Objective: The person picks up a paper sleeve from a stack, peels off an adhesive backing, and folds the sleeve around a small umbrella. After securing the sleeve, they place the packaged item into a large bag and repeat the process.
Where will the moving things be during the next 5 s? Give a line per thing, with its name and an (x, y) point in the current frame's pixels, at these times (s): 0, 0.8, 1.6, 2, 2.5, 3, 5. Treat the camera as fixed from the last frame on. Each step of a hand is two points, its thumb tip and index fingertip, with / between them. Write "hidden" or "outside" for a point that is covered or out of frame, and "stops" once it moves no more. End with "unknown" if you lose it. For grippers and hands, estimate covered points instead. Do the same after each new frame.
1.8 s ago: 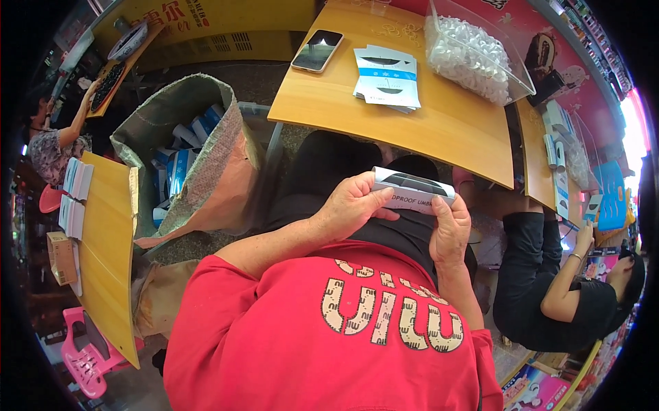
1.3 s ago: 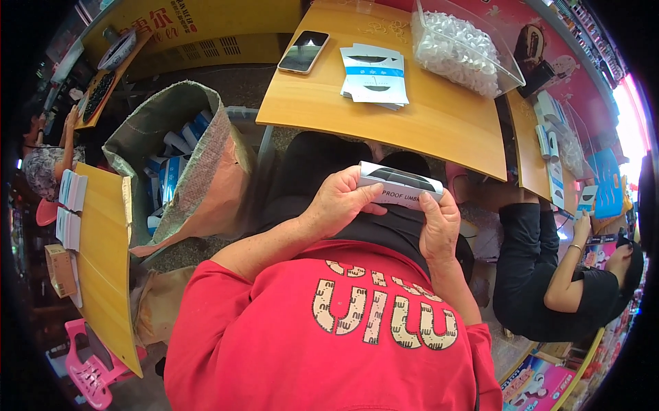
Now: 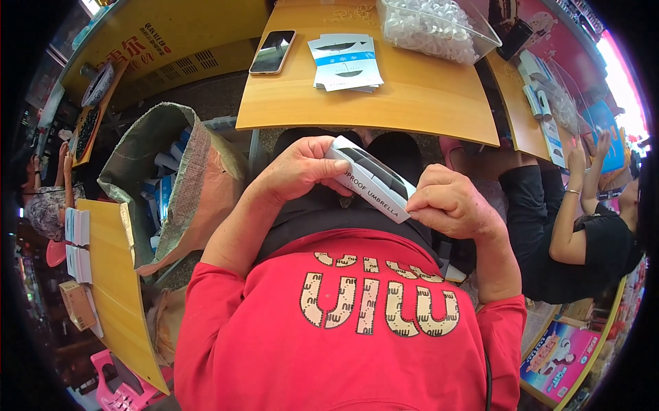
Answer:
white printed paper umbrella sleeve: (372, 179) (380, 188) (384, 150) (386, 150) (387, 150) (393, 148) (399, 163)
left hand: (347, 162)/(357, 158) (360, 167)/(366, 166) (358, 148)/(366, 137) (359, 147)/(367, 138) (361, 146)/(369, 136) (380, 149)/(376, 131) (369, 148)/(373, 148)
right hand: (414, 215)/(412, 209) (419, 204)/(408, 195) (438, 151)/(440, 134) (425, 152)/(432, 131) (428, 152)/(435, 133) (422, 155)/(424, 139) (428, 174)/(426, 150)

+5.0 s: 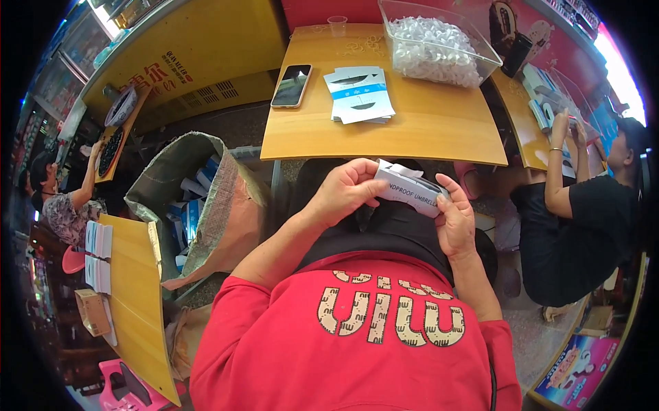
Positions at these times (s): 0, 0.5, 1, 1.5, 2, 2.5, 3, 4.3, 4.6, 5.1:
white printed paper umbrella sleeve: (411, 188) (397, 181) (399, 185) (403, 185) (398, 184) (398, 180) (396, 183) (387, 188) stops
left hand: (383, 175)/(387, 175) (367, 175)/(371, 169) (354, 163)/(375, 169) (357, 165)/(394, 177) (372, 168)/(390, 178) (382, 177)/(395, 187) (390, 183)/(396, 192) (382, 181)/(390, 186) (384, 182)/(388, 189) (386, 187)/(391, 188)
right hand: (439, 197)/(436, 175) (432, 200)/(439, 177) (433, 203)/(444, 188) (433, 199)/(437, 178) (399, 213)/(396, 206) (393, 207)/(391, 196) (392, 210)/(390, 208) (390, 214)/(388, 210) (393, 208)/(393, 201) (396, 211)/(395, 208)

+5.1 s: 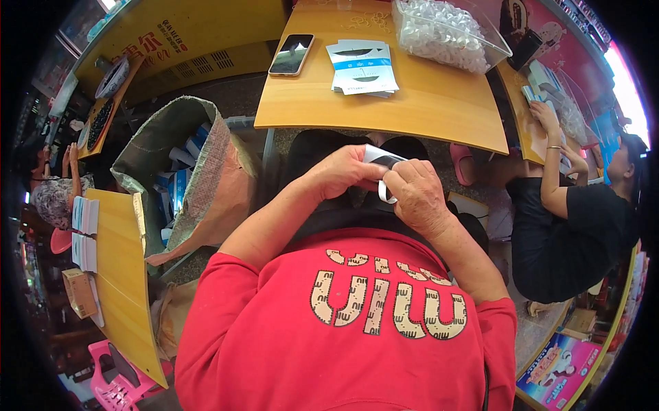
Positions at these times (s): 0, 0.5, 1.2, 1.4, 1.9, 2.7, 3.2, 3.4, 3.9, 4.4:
white printed paper umbrella sleeve: (387, 162) (391, 167) (384, 167) (381, 170) (374, 165) (370, 167) (371, 158) (378, 169) (403, 161) (399, 168)
left hand: (386, 163)/(391, 164) (382, 162)/(386, 163) (375, 156)/(379, 153) (372, 157)/(375, 155) (364, 156)/(368, 153) (354, 145)/(359, 144) (351, 141)/(357, 141) (361, 156)/(370, 153) (380, 165)/(393, 158) (374, 177)/(390, 170)
right hand: (395, 189)/(394, 186) (392, 197)/(389, 192) (396, 190)/(395, 188) (390, 194)/(392, 194) (402, 190)/(400, 167) (397, 199)/(394, 194) (414, 188)/(407, 168) (413, 192)/(411, 187) (423, 167)/(426, 166) (427, 165)/(429, 165)

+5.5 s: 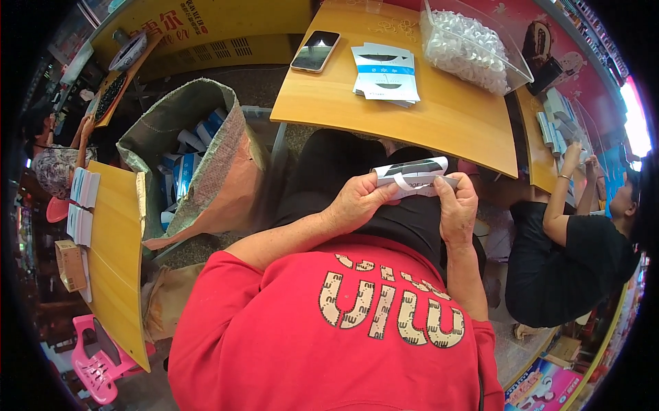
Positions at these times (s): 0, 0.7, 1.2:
left hand: (395, 186)/(406, 180) (382, 180)/(398, 169) (383, 186)/(399, 179)
right hand: (439, 180)/(440, 181) (448, 182)/(454, 182) (447, 186)/(453, 188)

